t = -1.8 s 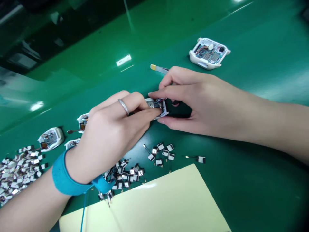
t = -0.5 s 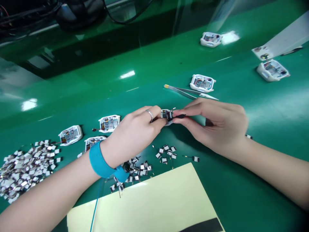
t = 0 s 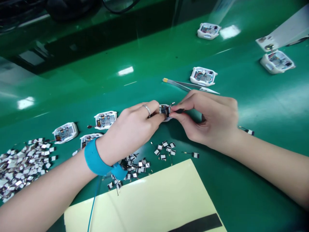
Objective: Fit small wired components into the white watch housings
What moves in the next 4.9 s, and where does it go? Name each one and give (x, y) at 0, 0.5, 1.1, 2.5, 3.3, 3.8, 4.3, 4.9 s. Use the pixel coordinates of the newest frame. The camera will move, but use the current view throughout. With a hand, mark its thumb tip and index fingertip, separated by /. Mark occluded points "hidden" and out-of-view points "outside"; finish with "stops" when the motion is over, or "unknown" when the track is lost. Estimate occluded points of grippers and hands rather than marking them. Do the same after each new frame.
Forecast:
black plastic pry tool: (180, 111) (207, 96) (204, 99) (180, 111) (212, 87) hidden hidden hidden
left hand: (161, 119)/(160, 120) (163, 120)/(166, 119) (165, 121)/(168, 118) (162, 120)/(162, 120) (148, 124)/(171, 91) (165, 126)/(180, 87) (179, 136)/(194, 52) unknown
right hand: (176, 112)/(175, 116) (198, 100)/(212, 100) (196, 103)/(217, 108) (176, 112)/(178, 116) (199, 90)/(191, 94) (184, 114)/(170, 116) (187, 111)/(184, 115) unknown

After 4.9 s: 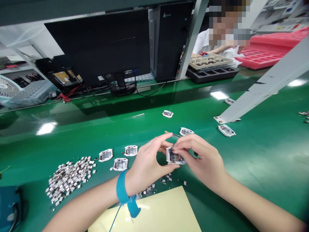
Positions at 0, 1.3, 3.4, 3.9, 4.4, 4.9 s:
white watch housing: (175, 156) (168, 166) (168, 150) (169, 157) (169, 158) (166, 154)
small square wired component: (185, 184) (185, 184) hidden (165, 162) (166, 158) (167, 154)
left hand: (177, 164)/(174, 135) (174, 177)/(167, 148) (188, 186)/(186, 192) (164, 161)/(165, 162) (165, 164)/(169, 167) (164, 154)/(168, 156)
right hand: (177, 146)/(176, 150) (174, 161)/(172, 160) (193, 149)/(187, 145) (172, 156)/(174, 159) (171, 148)/(174, 151) (170, 161)/(167, 147)

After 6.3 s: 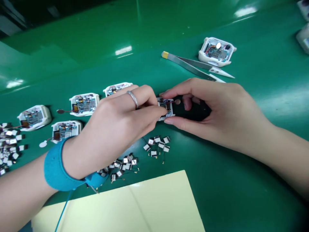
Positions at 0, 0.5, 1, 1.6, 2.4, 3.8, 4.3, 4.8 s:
black plastic pry tool: hidden hidden (211, 86) (209, 91) (185, 107) (210, 87) (215, 87) (213, 88)
left hand: (161, 113)/(160, 117) (162, 113)/(156, 121) (161, 117)/(158, 119) (159, 113)/(157, 120) (158, 112)/(153, 121) (162, 116)/(164, 116) (162, 118)/(168, 113) (162, 117)/(168, 112)
right hand: (169, 120)/(165, 103) (169, 120)/(167, 104) (198, 91)/(176, 96) unknown

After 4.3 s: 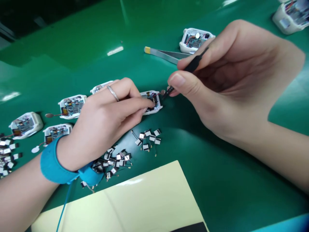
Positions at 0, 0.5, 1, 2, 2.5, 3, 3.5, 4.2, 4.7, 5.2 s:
black plastic pry tool: (186, 72) (185, 73) (181, 78) (170, 88) (170, 89) (163, 94) (161, 97) (164, 94) (164, 100) (179, 75)
small square wired component: (153, 104) (153, 104) (152, 105) (150, 104) (151, 105) (149, 105) (146, 105) (146, 106) (147, 106) (150, 106)
left hand: (148, 111)/(155, 106) (148, 110)/(154, 105) (148, 110)/(153, 107) (148, 108)/(147, 114) (148, 111)/(146, 117) (147, 108)/(146, 115) (144, 108)/(141, 117) (143, 111)/(146, 113) (146, 112)/(145, 115) (147, 113)/(152, 109)
right hand: (176, 74)/(200, 82) (171, 78)/(197, 83) (165, 90)/(198, 89) (159, 97)/(182, 100) (158, 101)/(179, 101) (155, 100)/(170, 106) (154, 101)/(173, 109) (156, 101)/(172, 108) (157, 104)/(171, 111) (165, 84)/(195, 84)

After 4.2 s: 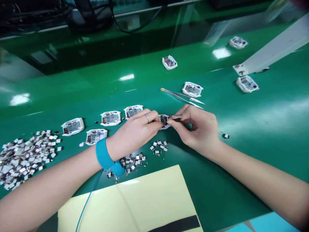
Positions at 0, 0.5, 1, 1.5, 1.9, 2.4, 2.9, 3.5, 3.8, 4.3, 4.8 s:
black plastic pry tool: (176, 120) (176, 123) (185, 112) (191, 111) (192, 112) (187, 115) (182, 118) (183, 116) (181, 117) (176, 120) (175, 120)
left hand: (161, 127)/(161, 129) (163, 128)/(161, 129) (164, 129)/(166, 126) (161, 129)/(167, 126) (163, 129)/(169, 128) (163, 128)/(168, 128) (161, 127)/(165, 127) (158, 125)/(164, 126) (158, 126)/(164, 127) (158, 126)/(162, 127) (160, 126)/(161, 125)
right hand: (170, 123)/(180, 128) (170, 125)/(180, 130) (177, 115)/(193, 118) (183, 110)/(201, 118) (186, 112)/(204, 120) (178, 117)/(196, 121) (174, 122)/(187, 124) (176, 119)/(188, 122) (173, 121)/(184, 122) (170, 124)/(179, 127) (169, 124)/(180, 129)

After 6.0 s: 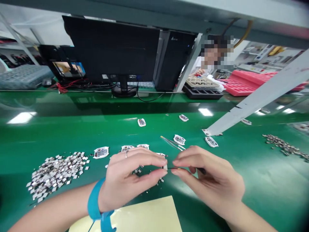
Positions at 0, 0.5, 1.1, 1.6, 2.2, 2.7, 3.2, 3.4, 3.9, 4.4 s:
black plastic pry tool: (201, 171) (197, 170) (201, 178) (200, 177) (169, 132) hidden hidden hidden hidden hidden
small square wired component: (165, 168) (170, 180) (171, 185) (171, 184) (150, 159) (145, 164) (156, 165) (153, 164) (149, 162) (151, 160)
white watch housing: (141, 122) (141, 122) (141, 122) (141, 122) (141, 122) (136, 121) (193, 143) stops
white watch housing: (183, 118) (183, 118) (183, 118) (183, 118) (183, 118) (183, 118) (183, 118) (183, 118) (176, 120) (187, 128)
left hand: (164, 170)/(167, 165) (169, 185)/(173, 175) (164, 187)/(172, 188) (167, 179)/(171, 188) (146, 162)/(153, 159) (142, 164)/(147, 167) (153, 166)/(157, 169) (150, 165)/(154, 168) (147, 162)/(152, 164) (148, 160)/(152, 162)
right hand: (175, 170)/(176, 169) (170, 174)/(173, 173) (171, 189)/(178, 188) (171, 188)/(176, 184) (153, 136)/(155, 134) (138, 123)/(141, 120) (195, 149)/(199, 146) (183, 126)/(188, 123) (176, 121)/(178, 118) (186, 131)/(187, 126)

